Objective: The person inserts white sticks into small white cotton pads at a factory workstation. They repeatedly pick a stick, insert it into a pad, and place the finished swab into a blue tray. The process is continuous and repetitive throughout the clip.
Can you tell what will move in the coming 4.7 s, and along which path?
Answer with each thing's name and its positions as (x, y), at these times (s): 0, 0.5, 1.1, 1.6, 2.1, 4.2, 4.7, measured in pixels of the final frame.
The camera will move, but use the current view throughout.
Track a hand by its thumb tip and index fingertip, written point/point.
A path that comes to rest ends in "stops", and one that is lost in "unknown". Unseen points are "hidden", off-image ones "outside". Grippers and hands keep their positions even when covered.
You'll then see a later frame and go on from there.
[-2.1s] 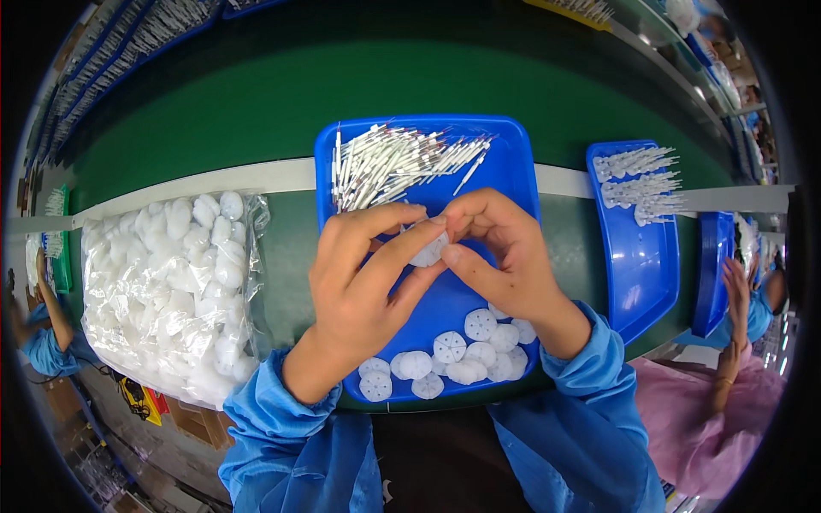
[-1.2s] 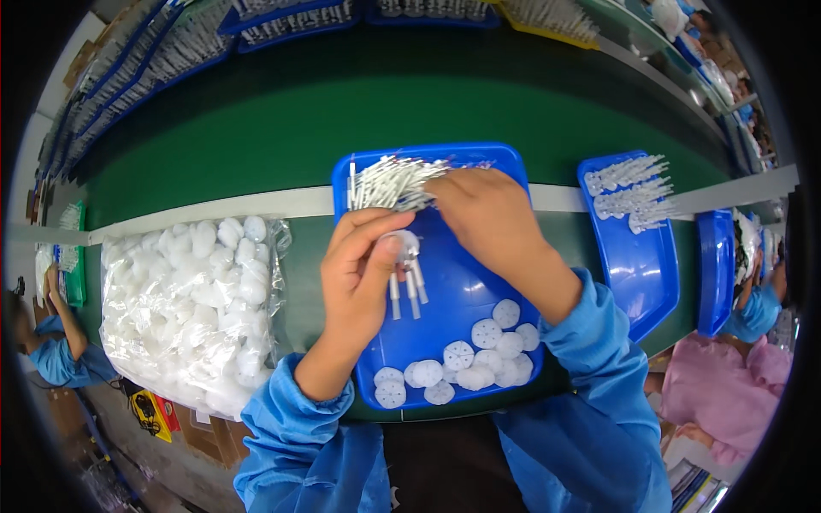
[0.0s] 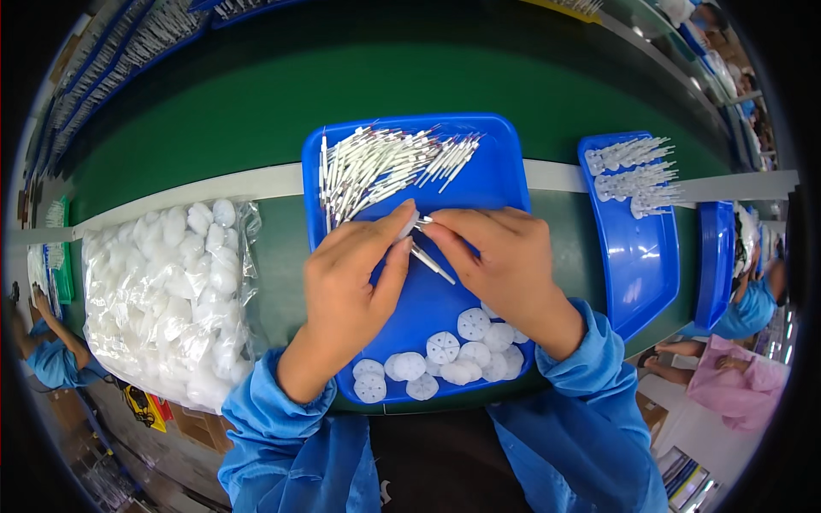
white perforated round pad: (407, 227) (409, 233) (422, 249) (429, 244) (349, 217) (398, 224) (396, 222)
thin white stick with wire tip: (426, 221) (455, 237) hidden hidden (368, 245) hidden hidden
left hand: (403, 244)/(411, 208) (418, 252)/(406, 203) (423, 267)/(426, 222) (430, 264)/(435, 215) (321, 212)/(343, 188) (390, 243)/(399, 209) (395, 245)/(392, 208)
right hand: (432, 230)/(441, 222) (432, 236)/(431, 220) (439, 250)/(437, 224) (444, 253)/(449, 231) (393, 242)/(393, 236) (425, 231)/(436, 226) (423, 236)/(430, 221)

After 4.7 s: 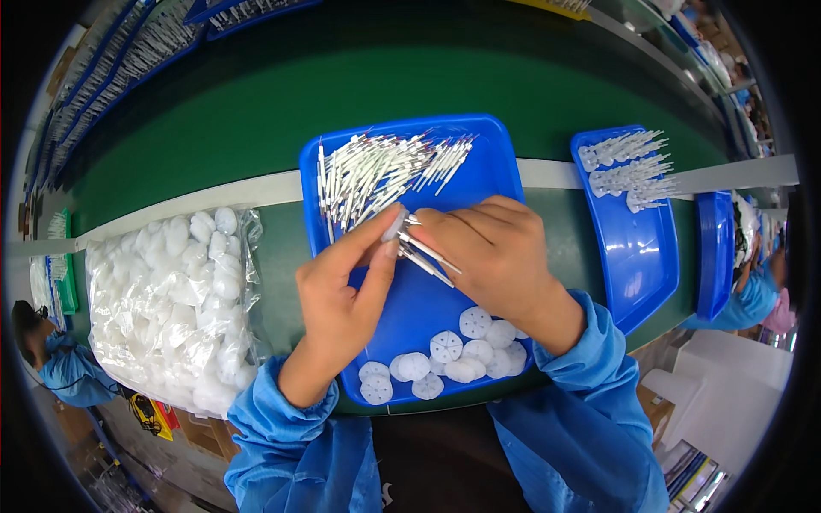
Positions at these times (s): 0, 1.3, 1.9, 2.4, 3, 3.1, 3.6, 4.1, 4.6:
white perforated round pad: (394, 224) (411, 248) (420, 249) (421, 255) (441, 284) (441, 284) (434, 282) (461, 268) (619, 195)
left hand: (393, 247)/(390, 211) (405, 261)/(415, 231) (421, 269)/(428, 226) (407, 280)/(417, 224) (421, 292)/(428, 277) (424, 289)/(428, 279) (417, 298)/(416, 288) (388, 291)/(395, 273) (349, 254)/(359, 246)
right hand: (421, 237)/(427, 222) (419, 263)/(419, 226) (433, 247)/(435, 231) (439, 262)/(442, 245) (464, 289)/(459, 276) (462, 287)/(457, 274) (462, 292)/(459, 277) (490, 275)/(494, 267) (620, 210)/(625, 213)

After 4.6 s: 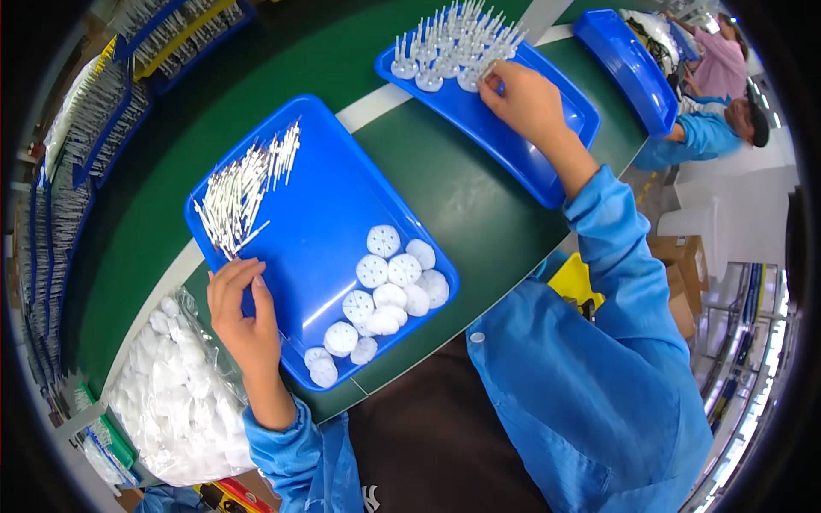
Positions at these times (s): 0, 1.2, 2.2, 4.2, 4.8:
white perforated round pad: (358, 305) (351, 308) (241, 201) (244, 211) (255, 212)
left hand: (255, 282)/(258, 271) (367, 318)/(353, 287) (252, 219)/(246, 199) (276, 222)/(240, 194) (283, 223)/(252, 195)
right hand: (482, 91)/(492, 91) (277, 240)/(264, 233) (279, 205)/(271, 189) (275, 204)/(256, 181) (278, 216)/(263, 191)

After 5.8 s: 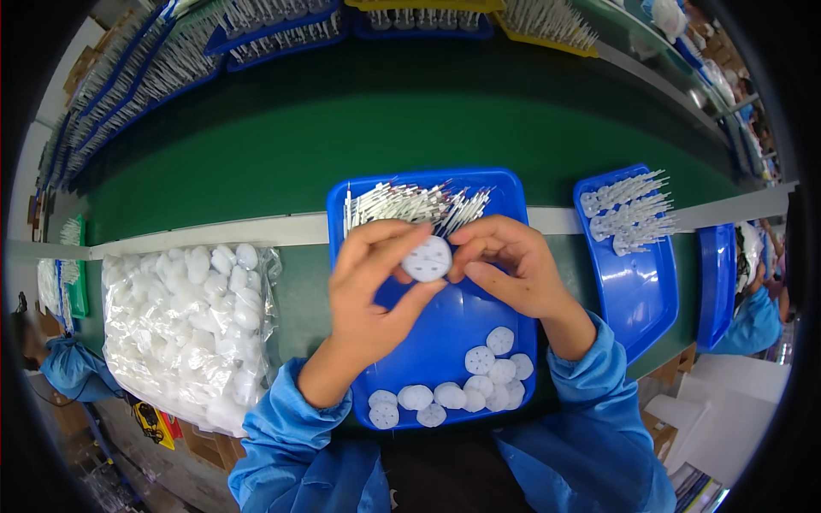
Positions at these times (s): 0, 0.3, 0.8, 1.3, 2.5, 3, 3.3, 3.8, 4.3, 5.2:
white perforated round pad: (427, 258) (363, 238) (389, 235) (413, 215) (424, 230) (424, 230) (425, 231) (441, 249) (449, 252) (453, 253)
thin white stick with wire tip: hidden (405, 269) (420, 263) (443, 250) hidden hidden hidden hidden hidden hidden
thin white stick with wire tip: hidden hidden (497, 220) (454, 226) (440, 227) (438, 222) (439, 222) hidden hidden hidden
left hand: (429, 281)/(426, 228) (362, 243)/(372, 215) (393, 241)/(393, 206) (416, 226)/(416, 191) (417, 237)/(426, 209) (420, 243)/(425, 208) (430, 249)/(427, 208) (443, 271)/(450, 228) (445, 276)/(449, 227) (450, 278)/(457, 223)
right hand: (463, 272)/(458, 252) (431, 282)/(423, 272) (471, 240)/(474, 222) (451, 234)/(448, 217) (441, 235)/(451, 227) (441, 233)/(450, 224) (441, 233)/(447, 221) (458, 260)/(458, 222) (470, 269)/(469, 232) (465, 274)/(470, 231)

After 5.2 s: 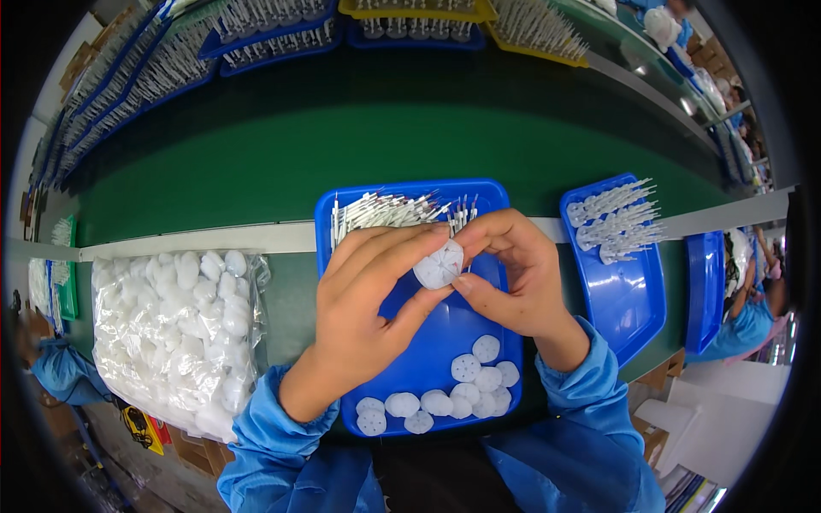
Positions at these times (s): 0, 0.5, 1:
left hand: (436, 287)/(443, 233) (440, 288)/(449, 235) (438, 291)/(461, 245)
right hand: (451, 283)/(456, 241) (459, 292)/(464, 242) (467, 288)/(467, 245)

